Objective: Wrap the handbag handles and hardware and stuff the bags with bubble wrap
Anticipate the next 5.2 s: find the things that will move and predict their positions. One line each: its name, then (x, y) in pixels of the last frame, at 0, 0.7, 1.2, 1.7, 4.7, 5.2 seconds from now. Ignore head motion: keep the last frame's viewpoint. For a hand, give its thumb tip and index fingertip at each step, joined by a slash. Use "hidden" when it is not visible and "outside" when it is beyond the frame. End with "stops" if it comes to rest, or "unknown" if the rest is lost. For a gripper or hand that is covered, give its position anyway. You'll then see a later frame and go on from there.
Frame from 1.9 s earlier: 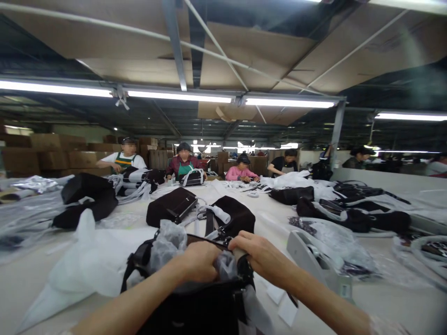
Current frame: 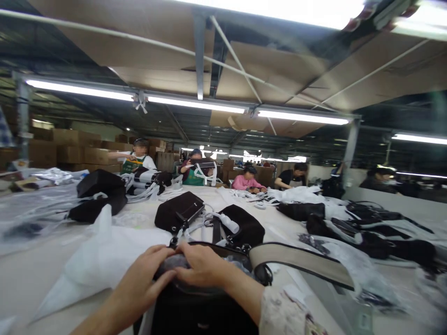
black handbag with white-wrapped handles: (203, 302) (211, 304) (212, 289) (207, 287) (212, 295) (207, 290)
bubble wrap wad: (178, 267) (220, 268) hidden hidden hidden hidden
left hand: (172, 267)/(179, 256) (192, 276)/(200, 266) (186, 284)/(191, 286) (253, 251)/(258, 253) (198, 217)/(196, 203) (196, 217)/(195, 219)
right hand: (176, 274)/(179, 251) (273, 269)/(278, 273) (244, 255)/(231, 247) (264, 256)/(261, 242) unknown

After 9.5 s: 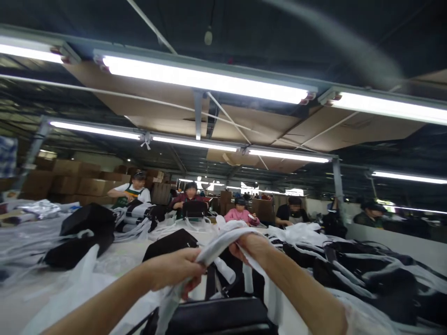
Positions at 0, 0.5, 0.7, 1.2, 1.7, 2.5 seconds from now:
black handbag with white-wrapped handles: (213, 316) (216, 316) (216, 315) (218, 312) (221, 307) (229, 312)
small white tie strip: hidden (232, 224) (230, 217) (232, 215) (239, 211) (235, 214)
left hand: (212, 279)/(211, 273) (241, 232)/(232, 239) (237, 214)/(232, 226) (237, 212)/(232, 228) (236, 211)/(234, 216) (229, 211)/(233, 215)

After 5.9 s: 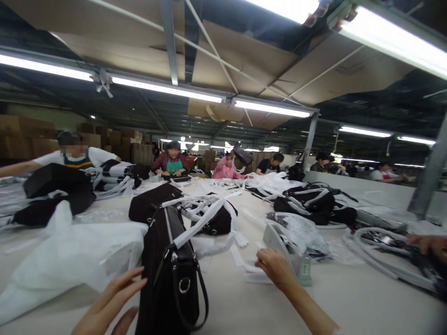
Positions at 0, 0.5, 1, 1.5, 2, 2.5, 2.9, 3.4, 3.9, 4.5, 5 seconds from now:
black handbag with white-wrapped handles: (168, 274) (167, 271) (162, 258) (170, 270) (169, 273) (170, 267) (171, 263) (169, 267) (169, 268) (171, 272) (165, 269)
right hand: (258, 261)/(258, 265) (221, 265)/(215, 264) (203, 227)/(206, 242) (239, 261)/(237, 269) (250, 282)/(237, 268) (244, 258)/(248, 255) (259, 249)/(258, 242) (254, 261)/(245, 251) (258, 259)/(255, 267) (261, 257)/(258, 264) (256, 273)/(250, 273)

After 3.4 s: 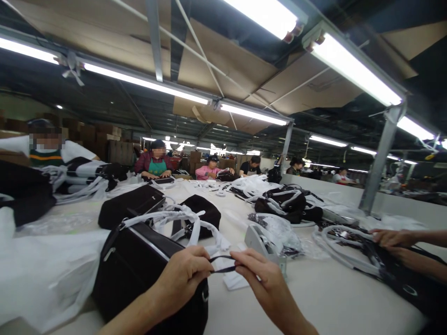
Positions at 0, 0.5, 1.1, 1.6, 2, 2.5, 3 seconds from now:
left hand: (208, 270)/(215, 282) (206, 274)/(222, 261) (217, 277)/(218, 292) (206, 268)/(206, 285) (209, 266)/(208, 282) (211, 266)/(212, 283) (218, 268)/(218, 276)
right hand: (238, 268)/(229, 257) (242, 265)/(238, 274) (245, 263)/(241, 271) (238, 277)/(233, 278) (235, 271)/(239, 282) (239, 282)/(231, 279) (237, 278)/(231, 276)

